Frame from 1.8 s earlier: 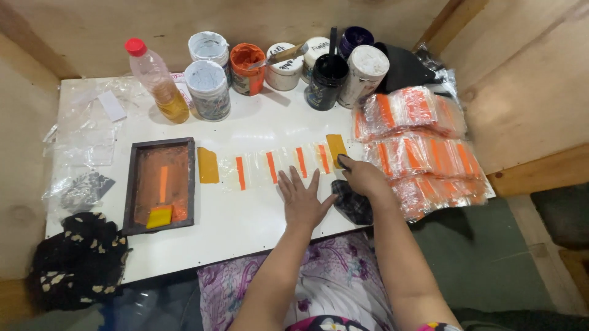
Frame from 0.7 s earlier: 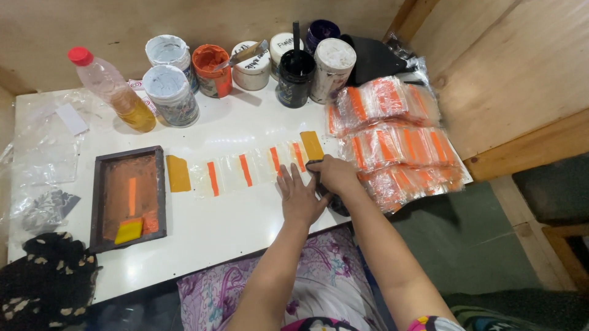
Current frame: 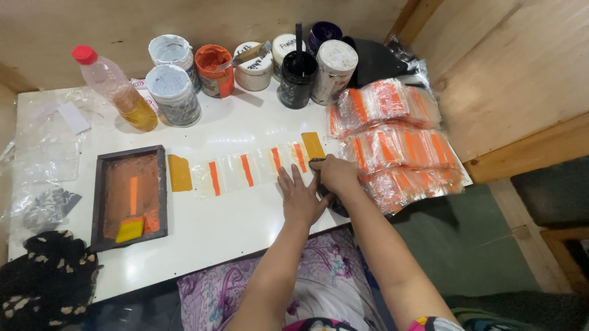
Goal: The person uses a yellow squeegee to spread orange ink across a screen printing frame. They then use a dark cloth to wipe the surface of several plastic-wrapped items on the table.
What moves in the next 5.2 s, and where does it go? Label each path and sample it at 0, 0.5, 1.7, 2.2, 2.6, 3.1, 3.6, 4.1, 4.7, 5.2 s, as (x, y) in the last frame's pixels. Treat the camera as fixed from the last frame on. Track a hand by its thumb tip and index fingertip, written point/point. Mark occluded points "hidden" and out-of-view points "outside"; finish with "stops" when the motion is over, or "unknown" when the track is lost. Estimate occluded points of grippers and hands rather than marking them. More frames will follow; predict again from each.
dark checkered cloth: (331, 196) (338, 196) (331, 194) (331, 193) (330, 193) (329, 190) (330, 187) (332, 197) (327, 205) (295, 217)
left hand: (332, 197)/(318, 173) (336, 196)/(312, 169) (337, 191)/(310, 165) (336, 191)/(310, 165) (334, 194)/(311, 165) (332, 192)/(310, 167) (337, 190)/(314, 167) (322, 197)/(299, 161) (313, 195)/(306, 167) (273, 192)/(270, 189)
right hand: (325, 171)/(308, 167) (333, 162)/(316, 156) (322, 171)/(305, 166) (317, 162)/(302, 161) (317, 159)/(302, 160) (312, 158)/(298, 152) (322, 149)/(307, 134) (329, 171)/(307, 165) (320, 169)/(317, 161) (287, 193)/(283, 189)

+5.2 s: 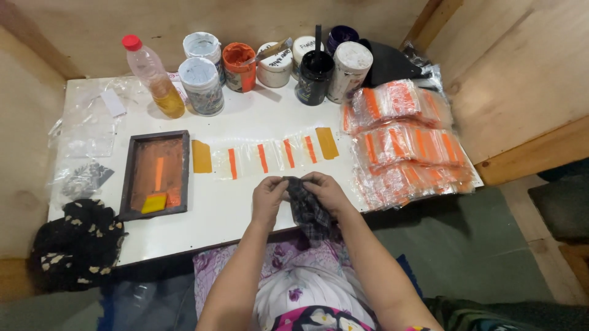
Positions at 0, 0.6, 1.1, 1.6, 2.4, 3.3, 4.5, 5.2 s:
dark checkered cloth: (308, 208) (301, 199) (286, 203) (297, 204) (292, 195) (300, 201) (289, 206) (285, 201)
left hand: (289, 182)/(287, 179) (282, 181)/(277, 179) (272, 174)/(276, 178) (285, 183)/(289, 184) (262, 177)/(265, 176) (287, 178)/(287, 178) (276, 177)/(280, 173) (281, 173)/(282, 178)
right hand: (302, 185)/(299, 181) (308, 178)/(306, 175) (286, 195)/(281, 192) (289, 179)/(292, 175) (306, 167)/(305, 170) (302, 168)/(302, 152) (306, 181)/(296, 176) (301, 179)/(291, 172)

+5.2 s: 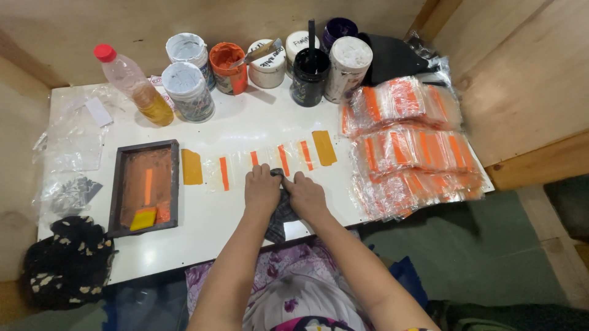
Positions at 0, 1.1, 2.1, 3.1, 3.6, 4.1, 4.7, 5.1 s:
dark checkered cloth: (280, 211) (281, 203) (286, 212) (315, 213) (309, 211) (306, 208) (304, 204) (302, 200)
left hand: (274, 182)/(276, 186) (277, 168)/(273, 173) (269, 178)/(270, 175) (298, 190)/(304, 183) (306, 176)/(307, 176) (300, 175)/(305, 176) (308, 170)/(303, 169) (306, 161)/(305, 159)
right hand: (295, 188)/(285, 181) (295, 188)/(284, 178) (310, 181)/(301, 172) (331, 172)/(318, 168) (319, 173)/(312, 171) (314, 179)/(316, 181) (314, 179)/(312, 177) (316, 179)/(310, 175)

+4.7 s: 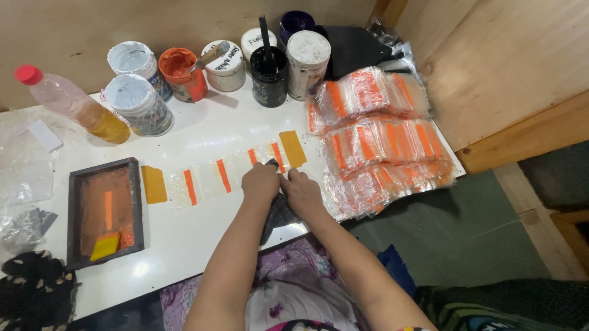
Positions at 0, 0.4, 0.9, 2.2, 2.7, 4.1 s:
dark checkered cloth: (280, 209) (276, 206) (275, 202) (266, 221) (263, 212) (312, 200)
left hand: (278, 175)/(273, 174) (273, 167)/(273, 164) (268, 160)/(268, 153) (235, 211)/(230, 197) (230, 206)/(230, 202) (200, 199)/(192, 188)
right hand: (284, 184)/(283, 182) (286, 184)/(281, 179) (287, 185)/(280, 179) (249, 211)/(242, 199) (255, 193)/(250, 188) (298, 163)/(309, 166)

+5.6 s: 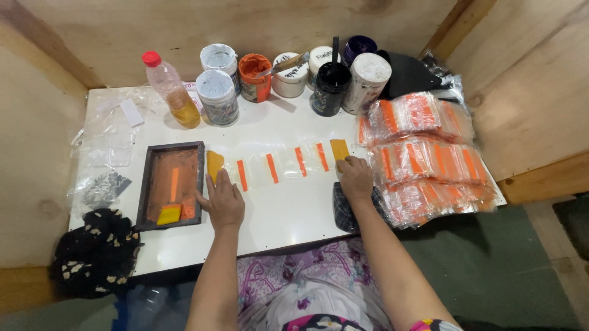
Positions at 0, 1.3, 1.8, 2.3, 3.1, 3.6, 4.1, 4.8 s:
dark checkered cloth: (346, 210) (346, 210) (346, 210) (346, 210) (346, 210) (346, 210) (346, 210) (318, 187)
clear plastic strip with orange stripes: (280, 166) (284, 161) (276, 162) (312, 160) (442, 155) (440, 154) (436, 162) (436, 162)
left hand: (232, 186)/(225, 173) (232, 172)/(228, 174) (225, 175)/(214, 170) (253, 163)/(241, 156) (387, 151)/(382, 144) (381, 155)/(375, 149) (377, 155)/(359, 148) (323, 208)/(318, 189)
right hand: (348, 167)/(338, 164) (330, 136)/(327, 141) (324, 149)/(328, 142) (361, 152)/(365, 136) (499, 164)/(509, 147) (490, 163)/(501, 145) (495, 158)/(500, 147) (331, 199)/(327, 185)

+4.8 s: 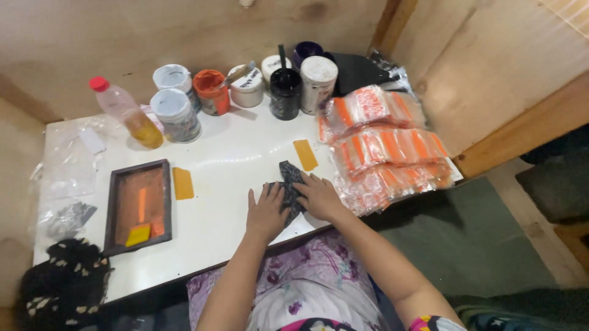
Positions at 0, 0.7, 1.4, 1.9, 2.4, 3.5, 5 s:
dark checkered cloth: (290, 190) (280, 152) (250, 140) (220, 166) (229, 190) (248, 177) (254, 184)
left hand: (290, 208)/(284, 190) (276, 161)/(271, 147) (245, 147)/(236, 134) (219, 183)/(205, 171) (230, 210)/(211, 193) (241, 191)/(239, 186) (240, 195)/(241, 184)
right hand: (299, 198)/(294, 186) (282, 156)/(284, 142) (248, 138)/(247, 126) (221, 170)/(216, 157) (231, 196)/(226, 188) (246, 186)/(247, 183) (243, 179)/(248, 191)

